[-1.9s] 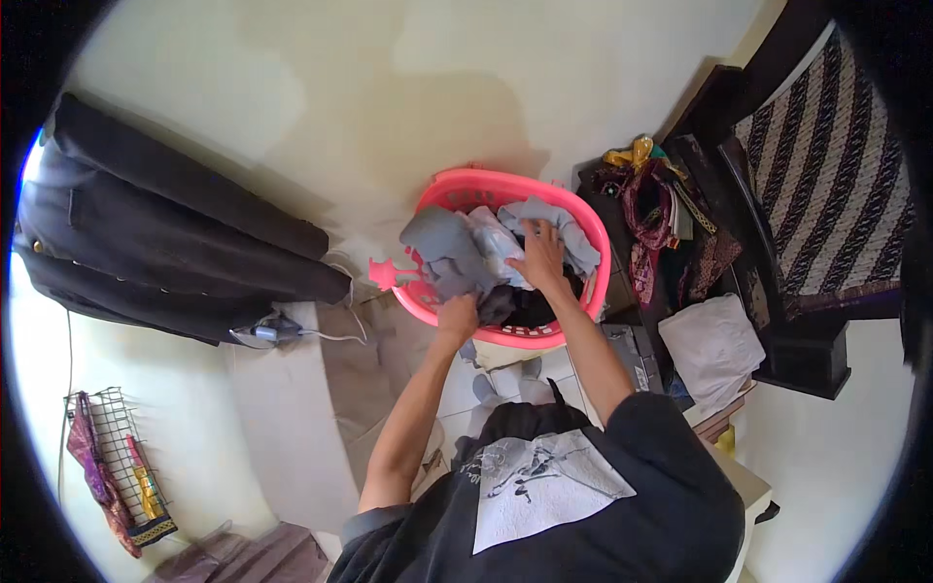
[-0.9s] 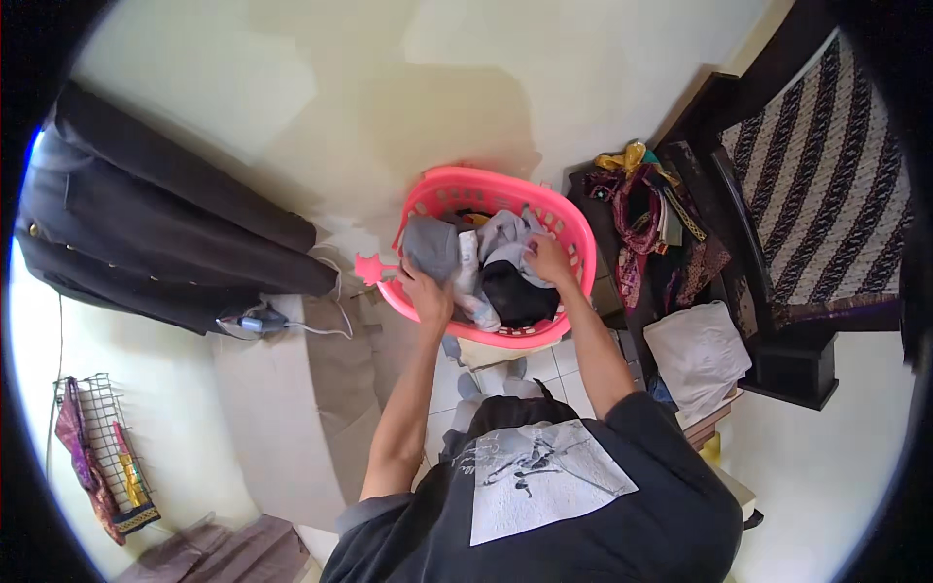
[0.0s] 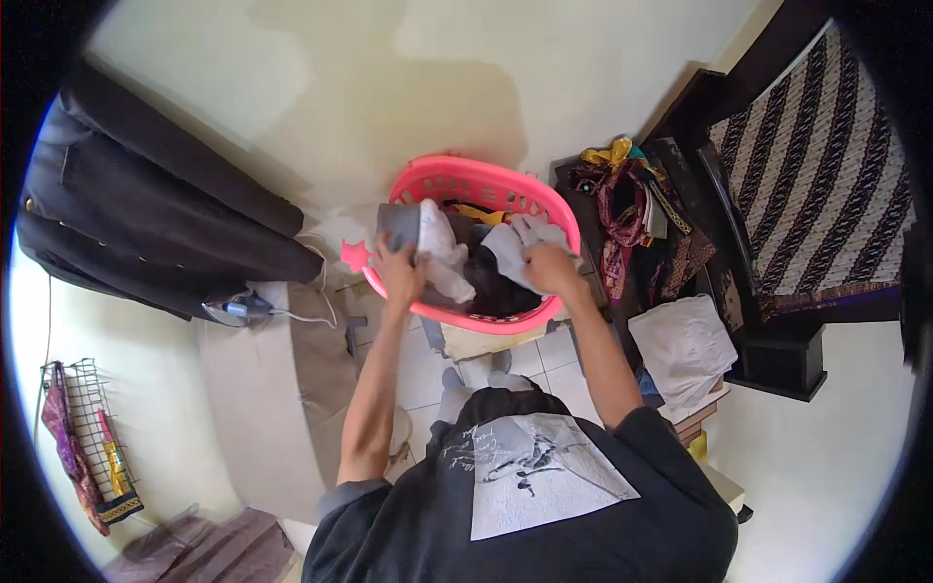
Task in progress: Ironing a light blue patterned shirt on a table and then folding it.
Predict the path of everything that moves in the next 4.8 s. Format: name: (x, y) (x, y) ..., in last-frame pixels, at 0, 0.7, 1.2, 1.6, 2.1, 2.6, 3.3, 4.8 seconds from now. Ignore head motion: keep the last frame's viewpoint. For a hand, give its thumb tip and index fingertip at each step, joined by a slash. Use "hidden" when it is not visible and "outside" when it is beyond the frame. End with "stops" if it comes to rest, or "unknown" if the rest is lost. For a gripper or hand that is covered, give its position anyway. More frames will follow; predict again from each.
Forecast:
light blue patterned shirt: (440, 254) (352, 307) (318, 399) (287, 426) (297, 394) (303, 400) (278, 464) (234, 503)
left hand: (424, 261)/(411, 254) (306, 339)/(312, 314) (294, 412)/(300, 390) (269, 476)/(272, 456) (304, 415)/(314, 398) (295, 427)/(287, 405) (265, 490)/(254, 481) (234, 561)/(229, 554)
right hand: (520, 269)/(525, 257) (363, 301)/(355, 274) (289, 409)/(281, 399) (262, 384)/(265, 373) (271, 410)/(268, 386) (282, 395)/(263, 388) (261, 462)/(249, 448) (171, 460)/(151, 435)

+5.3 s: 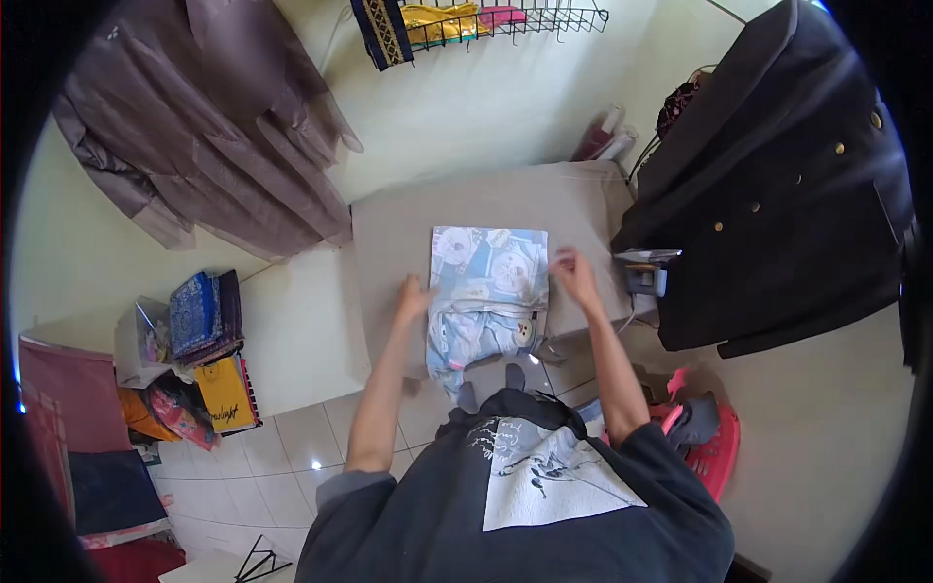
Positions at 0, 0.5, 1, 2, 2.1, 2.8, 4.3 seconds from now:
light blue patterned shirt: (487, 297) (488, 298) (487, 278) (507, 281) (507, 281) (558, 254) (519, 394)
left hand: (437, 291)/(419, 278) (433, 298)/(432, 288) (423, 232)/(424, 232) (364, 171)/(382, 164) (362, 167)/(380, 161) (508, 272)/(511, 265) (305, 399)/(332, 391)
right hand: (547, 268)/(557, 248) (534, 283)/(534, 278) (552, 233)/(559, 225) (628, 283)/(639, 265) (627, 283)/(638, 266) (609, 174)/(611, 133) (747, 343)/(761, 331)

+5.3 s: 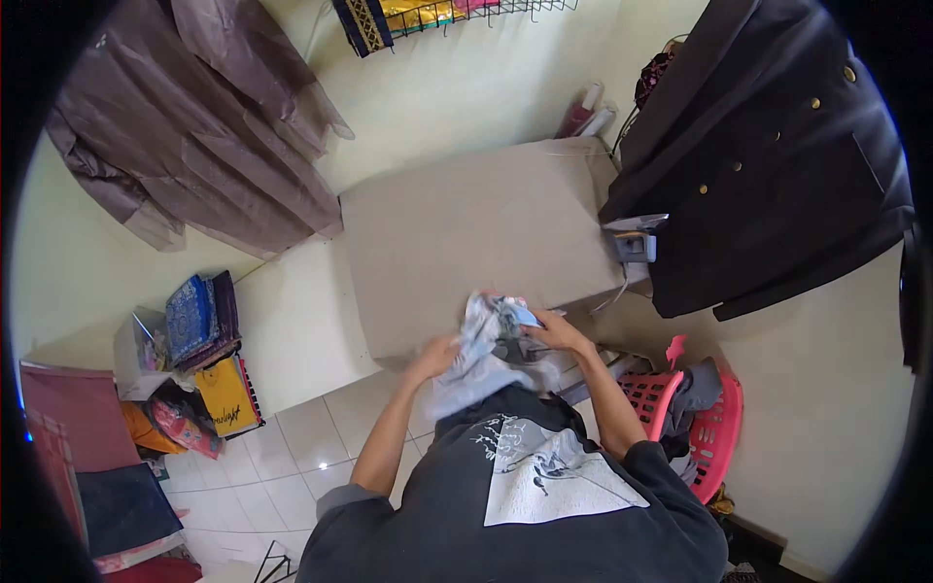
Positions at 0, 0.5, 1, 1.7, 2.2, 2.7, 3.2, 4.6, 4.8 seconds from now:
light blue patterned shirt: (493, 350) (499, 315) (504, 235) (484, 229) (479, 254) stops
left hand: (460, 350)/(459, 345) (365, 289)/(370, 279) (290, 265)/(291, 254) (332, 209)/(332, 210) (368, 215)/(363, 214) (438, 231)/(435, 206) (472, 248)/(469, 221) (421, 274)/(407, 251) (391, 310)/(373, 299)
right hand: (522, 336)/(521, 326) (619, 294)/(627, 283) (672, 199)/(675, 183) (588, 147)/(585, 138) (552, 166)/(550, 157) (577, 179)/(583, 175) (569, 211)/(570, 202) (540, 248)/(547, 222) (572, 269)/(580, 247)

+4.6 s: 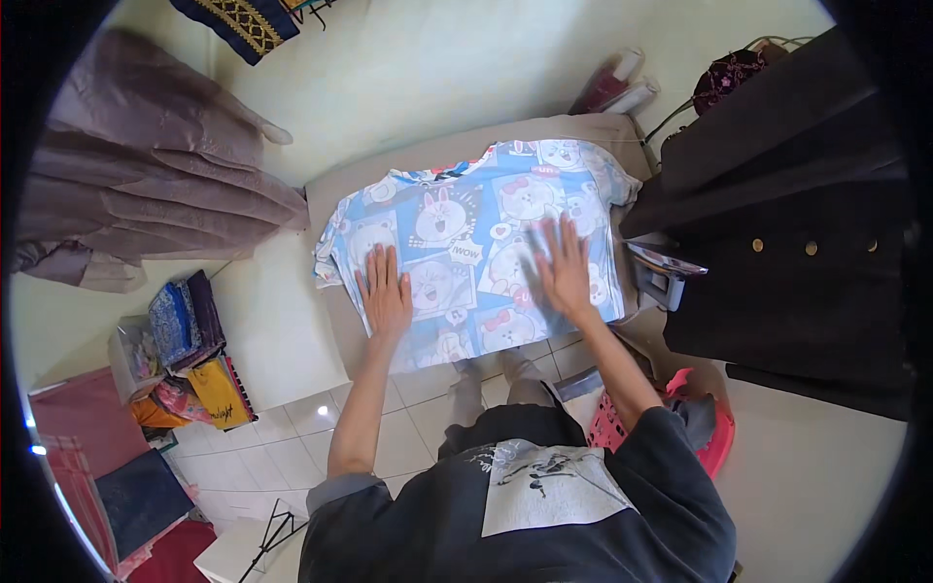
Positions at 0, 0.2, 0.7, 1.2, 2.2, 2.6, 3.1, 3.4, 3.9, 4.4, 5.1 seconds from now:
light blue patterned shirt: (478, 254) (476, 254) (478, 254) (477, 254) (483, 251) (483, 246) (502, 244) (503, 244) (499, 238) (493, 236) (482, 243)
clothes iron: (663, 274) (663, 274) (663, 274) (663, 274) (552, 281) (579, 255) (569, 242) (580, 227) (571, 198) (564, 186) (538, 193)
left hand: (402, 279)/(386, 251) (370, 317)/(350, 305) (381, 355)/(377, 358) (378, 357)/(366, 359) (483, 280)/(482, 245) (488, 276)/(487, 243) (557, 163)/(574, 151) (576, 152)/(579, 144) (573, 148)/(566, 138) (522, 175)/(540, 153) (510, 164)/(532, 145)
right hand: (544, 255)/(556, 223) (579, 283)/(593, 257) (621, 307)/(626, 307) (635, 302)/(639, 302) (560, 267)/(573, 266) (582, 237)/(596, 244) (573, 236)/(587, 248) (576, 228)/(588, 242) (568, 205)/(581, 219) (562, 193)/(575, 208) (531, 200)/(547, 206)

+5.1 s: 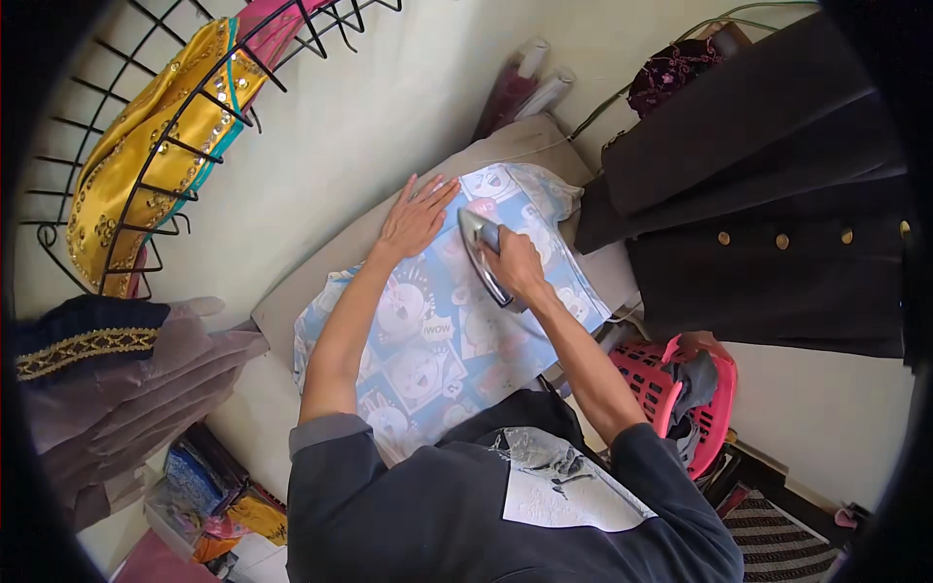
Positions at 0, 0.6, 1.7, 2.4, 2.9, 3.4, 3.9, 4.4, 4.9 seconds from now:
light blue patterned shirt: (445, 306) (448, 304) (444, 314) (427, 328) (426, 334) (435, 327) (442, 319) (427, 332) (435, 319)
clothes iron: (487, 257) (514, 272) (466, 288) (419, 298) (389, 312) (378, 318) (381, 316) (373, 330) (372, 355)
left hand: (440, 214)/(457, 186) (442, 214)/(454, 185) (374, 286)/(361, 255) (286, 335)/(281, 333) (294, 348)/(286, 356) (304, 305)/(296, 300) (315, 291)/(308, 290) (304, 353)/(295, 360) (309, 371)/(333, 377)
right hand: (477, 250)/(494, 247) (514, 260)/(530, 264) (459, 284)/(474, 277) (403, 302)/(418, 290) (370, 312)/(385, 299) (357, 320)/(374, 305) (360, 317)/(376, 305) (356, 335)/(369, 320) (355, 363)/(362, 343)

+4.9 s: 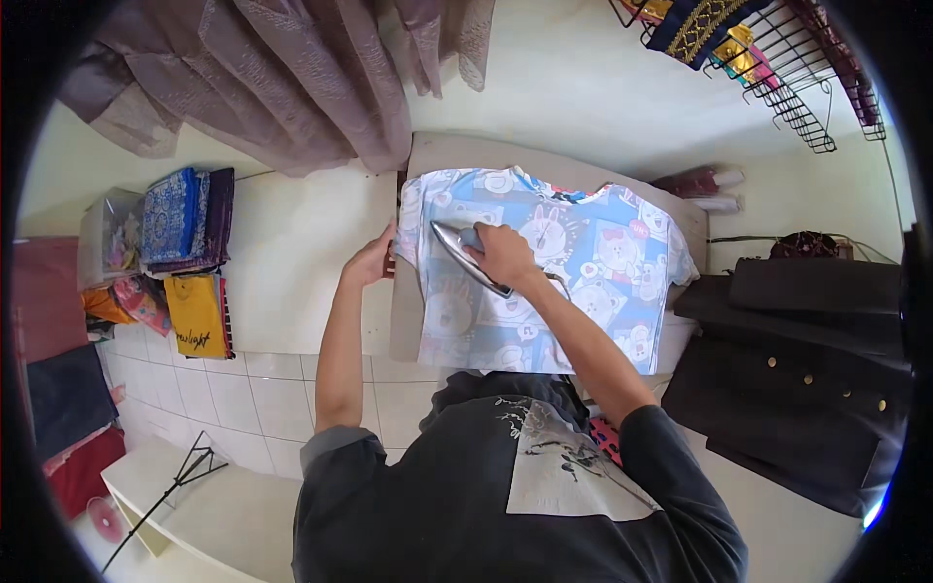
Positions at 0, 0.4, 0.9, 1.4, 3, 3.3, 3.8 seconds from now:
clothes iron: (469, 257) (485, 258) (487, 290) (483, 281) (513, 271) (544, 259) (560, 308)
left hand: (391, 223)/(402, 247) (356, 220)/(359, 221) (386, 239)/(379, 240) (403, 270)/(393, 270) (426, 278)/(417, 260) (444, 272)/(434, 238) (442, 272)/(432, 239)
right hand: (466, 247)/(483, 238) (486, 254)/(499, 244) (495, 283)/(501, 266) (485, 284)/(491, 265) (515, 258)/(524, 246) (545, 254)/(549, 239) (562, 317)/(564, 300)

